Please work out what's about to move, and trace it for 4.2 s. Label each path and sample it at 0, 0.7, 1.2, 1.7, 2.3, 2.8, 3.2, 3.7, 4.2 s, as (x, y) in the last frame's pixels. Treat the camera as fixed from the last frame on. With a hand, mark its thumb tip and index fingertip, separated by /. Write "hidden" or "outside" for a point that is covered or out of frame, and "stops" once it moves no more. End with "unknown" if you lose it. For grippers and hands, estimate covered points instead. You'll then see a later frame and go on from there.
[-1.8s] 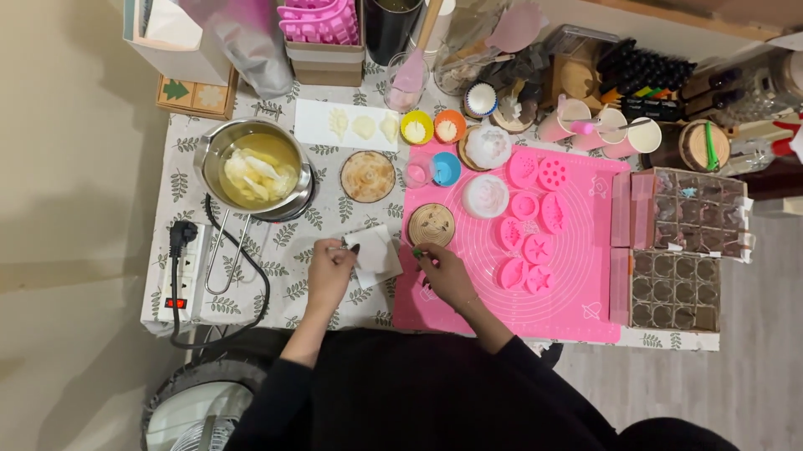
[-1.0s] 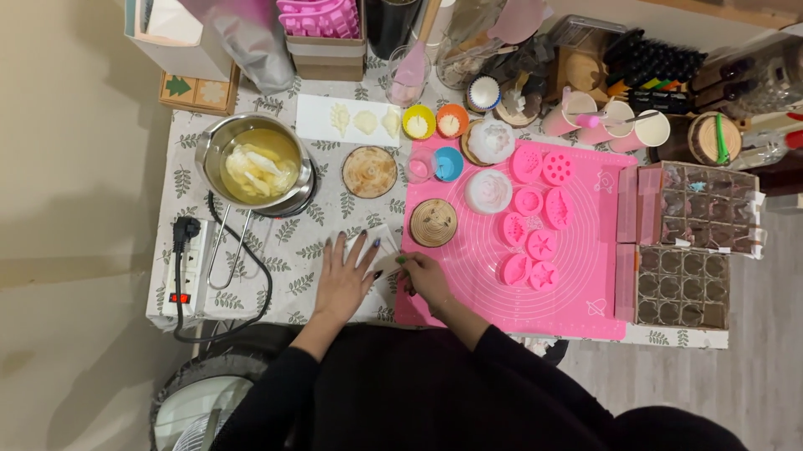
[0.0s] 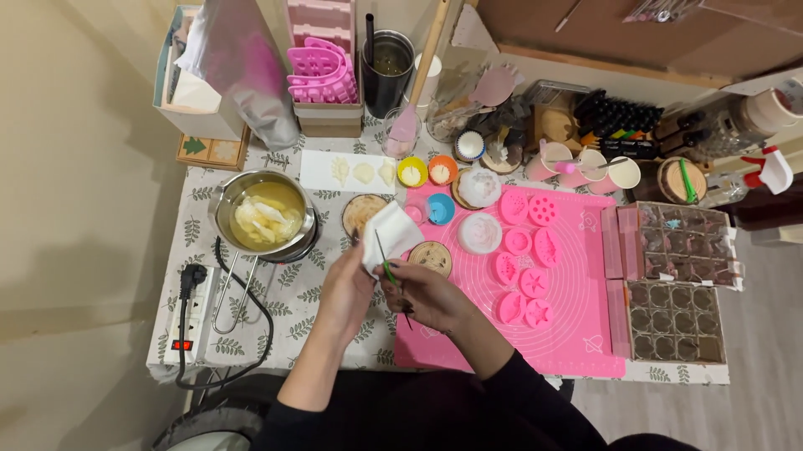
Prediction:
white paper tissue: (390, 234) (384, 249) (379, 256) (449, 259) (419, 269) (398, 271) (384, 263) (363, 258) (364, 282)
green-handled needle tool: (391, 274) (391, 275) (452, 324) (478, 301) (452, 300) (426, 298) (407, 289) (422, 284) (452, 269)
left hand: (357, 244)/(377, 231) (378, 255)/(381, 251) (377, 261)/(379, 257) (455, 280)/(465, 275) (423, 280)/(428, 279) (399, 275)/(402, 271) (378, 261)/(386, 267) (354, 256)/(359, 257) (362, 286)/(332, 261)
right hand: (395, 267)/(381, 274) (390, 282)/(391, 277) (441, 309)/(442, 318) (481, 287)/(459, 303) (455, 310)/(456, 294) (426, 308)/(421, 295) (409, 299)/(410, 285) (424, 294)/(425, 282) (453, 276)/(453, 268)

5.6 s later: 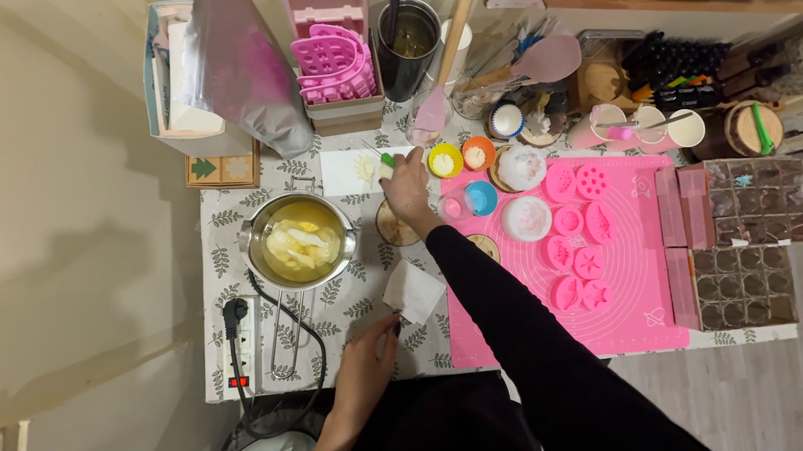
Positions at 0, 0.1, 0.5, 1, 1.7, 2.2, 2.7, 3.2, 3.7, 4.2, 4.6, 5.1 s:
green-handled needle tool: (388, 160) (386, 161) (383, 162) (493, 195) (620, 285) (553, 293) (545, 295) (601, 317) (581, 307) (586, 312) (586, 316) (596, 303)
stained wooden slice coaster: (394, 224) (394, 224) (394, 224) (414, 214) (481, 268) (534, 304) (531, 304) (536, 312) stops
cream wax flower: hidden hidden hidden (471, 202) (593, 289) (537, 301) (532, 305) (534, 311) stops
left hand: (396, 331)/(397, 313) (398, 328)/(399, 311) (422, 302)/(419, 282) (431, 242)/(400, 206) (525, 293)/(469, 263) (562, 331)/(531, 284) (546, 338)/(517, 297) (551, 338)/(521, 297) (550, 337)/(520, 297) (547, 333)/(517, 290) stops
right hand: (384, 182)/(395, 160) (382, 185)/(395, 162) (385, 182)/(397, 158) (475, 215)/(481, 188) (608, 299)/(600, 285) (545, 308)/(545, 299) (541, 310)/(536, 296) (608, 327)/(585, 301) (571, 311)/(556, 301) (590, 304)/(573, 307) (567, 317)/(565, 310) (577, 303)/(568, 301)

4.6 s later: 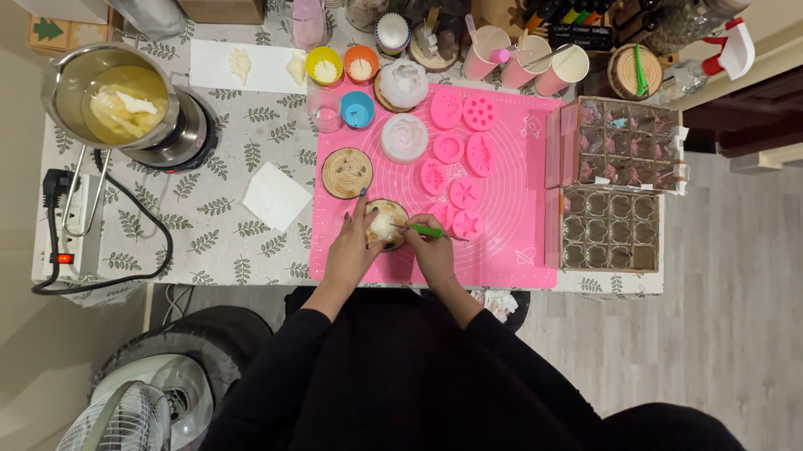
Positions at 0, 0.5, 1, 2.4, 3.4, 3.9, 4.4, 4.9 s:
green-handled needle tool: (427, 231) (437, 217) (444, 207) (430, 218) (437, 220) (434, 219) stops
left hand: (383, 244)/(361, 195) (384, 245)/(361, 194) (385, 246)/(364, 198) (390, 260)/(377, 216) stops
right hand: (408, 230)/(409, 223) (417, 215)/(412, 215) (424, 200)/(419, 205) (414, 221)/(406, 229) (422, 221)/(412, 227) (419, 220)/(409, 227) stops

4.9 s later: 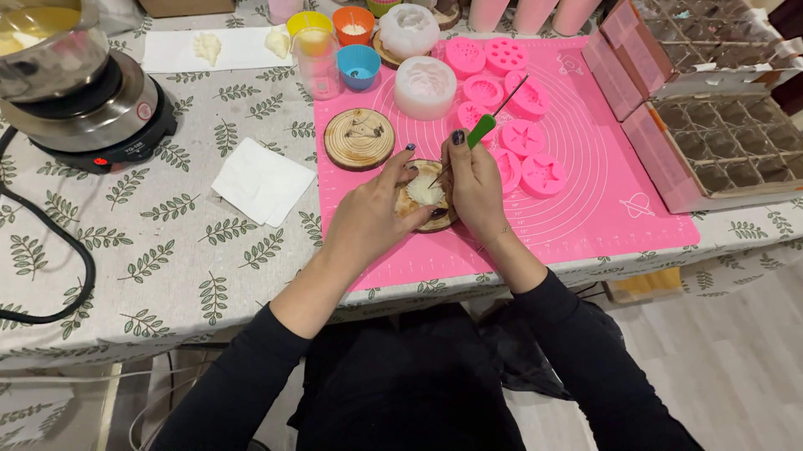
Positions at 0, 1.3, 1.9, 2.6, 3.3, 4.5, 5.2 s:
green-handled needle tool: (481, 130) (464, 135) (456, 138) (443, 144) (451, 137) (380, 184) (257, 193)
left hand: (430, 212)/(406, 151) (429, 213)/(405, 153) (429, 215)/(405, 154) (427, 215)/(411, 160) (427, 216)/(419, 183) (325, 140)/(306, 118) (236, 221)/(236, 218)
right hand: (460, 135)/(445, 163) (445, 143)/(438, 166) (437, 146)/(434, 164) (426, 155)/(425, 166) (431, 147)/(434, 171) (386, 169)/(369, 140) (353, 167)/(351, 125)

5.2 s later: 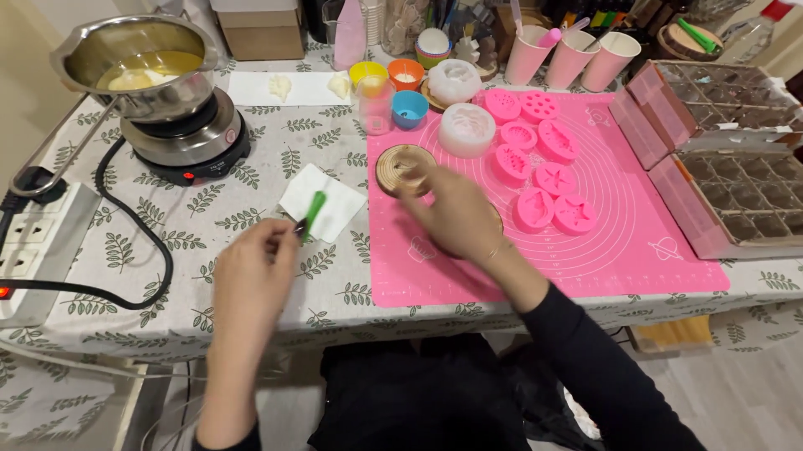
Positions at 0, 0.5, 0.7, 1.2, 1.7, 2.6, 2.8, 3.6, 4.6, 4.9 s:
green-handled needle tool: (312, 213) (299, 230) (293, 237) stops
cream wax flower: (459, 222) (459, 222) (468, 223) (467, 224) (461, 221) (417, 199) (411, 198) (417, 202) (441, 217) (430, 211)
small candle wick: hidden hidden hidden hidden hidden hidden hidden (447, 179) (478, 254) (477, 256)
left hand: (294, 235)/(293, 233) (368, 222)/(356, 201) (407, 217)/(401, 192) (422, 227)/(418, 202) (431, 224)/(428, 198) (394, 203)/(407, 200) (389, 203)/(400, 200) (397, 203)/(406, 190) (431, 189)/(460, 195) (418, 183)/(453, 192)
right hand: (399, 196)/(401, 160) (474, 231)/(470, 202) (468, 255)/(473, 206) (463, 250)/(472, 211) (457, 246)/(459, 202) (437, 181)/(435, 162) (419, 159)/(412, 146) (456, 160)/(456, 140) (497, 237)/(500, 226) (501, 238)/(502, 228)

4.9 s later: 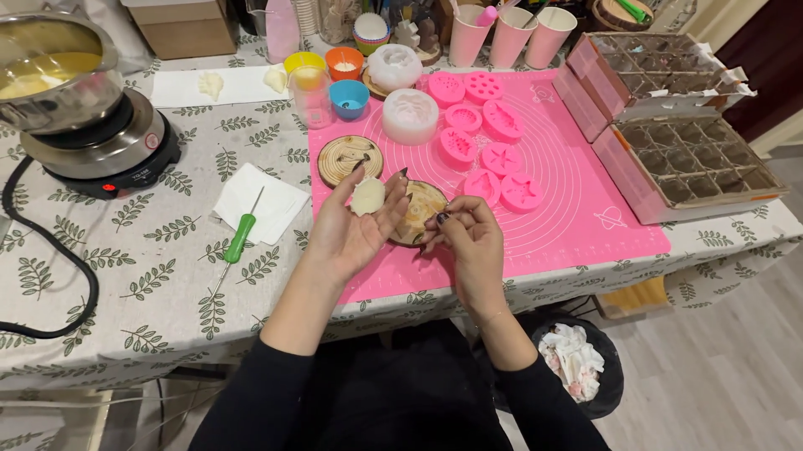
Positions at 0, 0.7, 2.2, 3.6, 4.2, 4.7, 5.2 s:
cream wax flower: (368, 197) outside (342, 171) (381, 188) (407, 179) stops
small candle wick: (427, 238) (415, 241) (409, 220) (388, 198) hidden hidden hidden
left hand: (359, 170)/(397, 176) outside (336, 138)/(362, 127) (385, 162)/(417, 153) (419, 204)/(415, 151) (411, 199)/(411, 157) (410, 199)/(406, 156)
right hand: (448, 217)/(448, 207) (431, 224)/(434, 212) (427, 213)/(422, 202) (394, 207)/(392, 201) (420, 201)/(408, 186) (422, 202)/(412, 195) (419, 207)/(414, 193)

